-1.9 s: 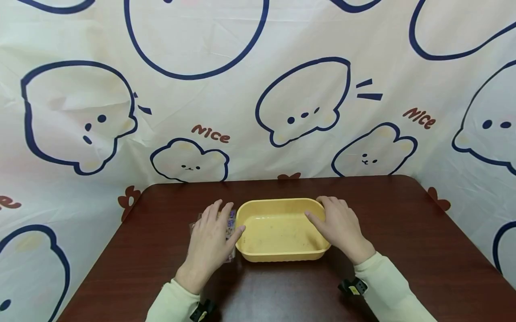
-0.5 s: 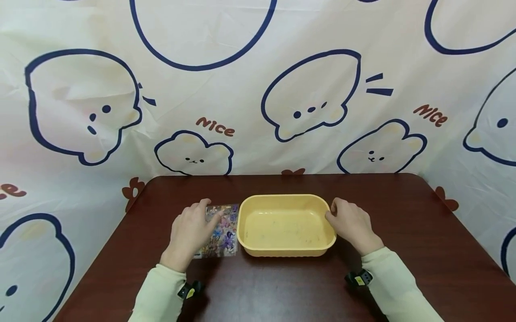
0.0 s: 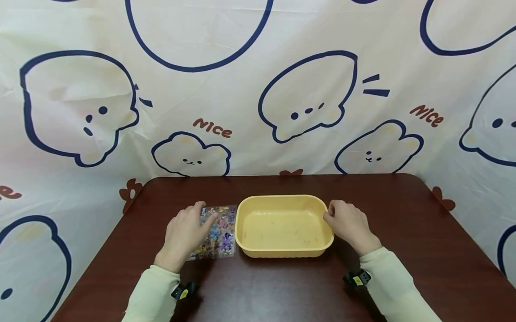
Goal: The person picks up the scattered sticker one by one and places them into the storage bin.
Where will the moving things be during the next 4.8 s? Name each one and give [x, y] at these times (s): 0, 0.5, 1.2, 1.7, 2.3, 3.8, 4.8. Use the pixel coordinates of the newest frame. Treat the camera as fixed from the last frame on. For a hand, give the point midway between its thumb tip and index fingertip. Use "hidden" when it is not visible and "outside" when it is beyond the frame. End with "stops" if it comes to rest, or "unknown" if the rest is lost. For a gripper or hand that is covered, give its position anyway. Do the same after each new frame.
left hand: [205, 210] [201, 216] [197, 225] [198, 224] [199, 236] [190, 233] [191, 229]

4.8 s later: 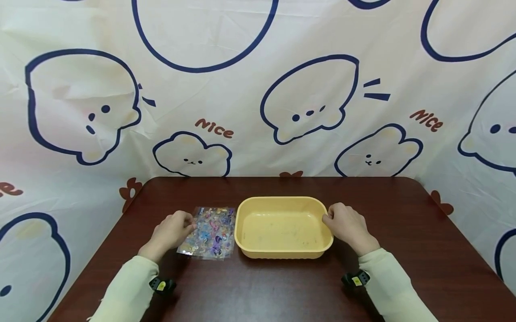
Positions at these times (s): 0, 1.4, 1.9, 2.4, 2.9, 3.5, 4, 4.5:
clear sticker sheet with purple and blue ponies: [209, 232] [203, 226] [193, 218] [195, 211] [203, 208] [213, 210] [219, 212] [225, 212]
left hand: [190, 228] [184, 221] [177, 214] [178, 207] [185, 204] [196, 206] [202, 208] [208, 208]

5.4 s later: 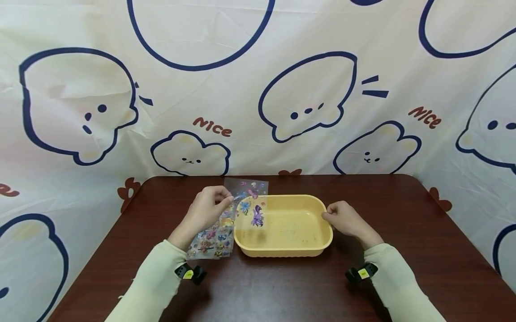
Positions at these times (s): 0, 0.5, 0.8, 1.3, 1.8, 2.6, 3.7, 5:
clear sticker sheet with purple and blue ponies: [244, 205] [252, 204] [256, 210] [260, 217] [266, 227] [290, 233] stops
left hand: [227, 200] [236, 201] [241, 206] [245, 213] [247, 218] [248, 216] [243, 208] [225, 207]

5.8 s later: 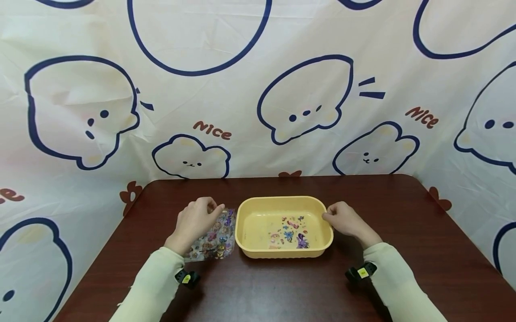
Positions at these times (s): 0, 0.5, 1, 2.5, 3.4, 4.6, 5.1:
left hand: [215, 210] [211, 211] [206, 213] [194, 231] [195, 231] [189, 224] [188, 222]

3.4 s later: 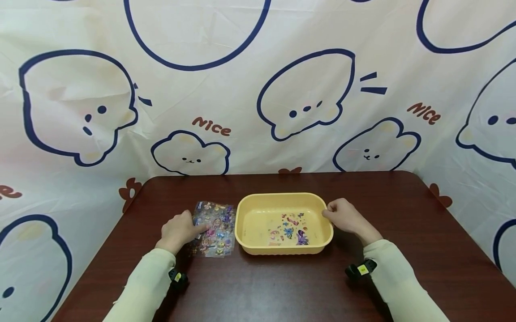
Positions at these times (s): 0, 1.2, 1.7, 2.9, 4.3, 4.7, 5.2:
clear sticker sheet with small colorful figures: [213, 226] [209, 226] [206, 224] [204, 215] [206, 208] [208, 206] [211, 197]
left hand: [195, 228] [188, 221] [188, 219] [190, 209] [194, 204] [194, 203] [196, 196]

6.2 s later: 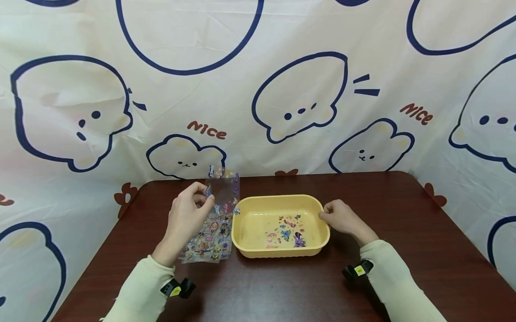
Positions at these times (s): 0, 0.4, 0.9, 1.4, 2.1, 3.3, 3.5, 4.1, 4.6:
clear sticker sheet with small colorful figures: [222, 193] [234, 198] [245, 205] [252, 213] [258, 220] [263, 229] [267, 232] [276, 231] [276, 231]
left hand: [206, 197] [217, 202] [229, 209] [236, 216] [241, 221] stops

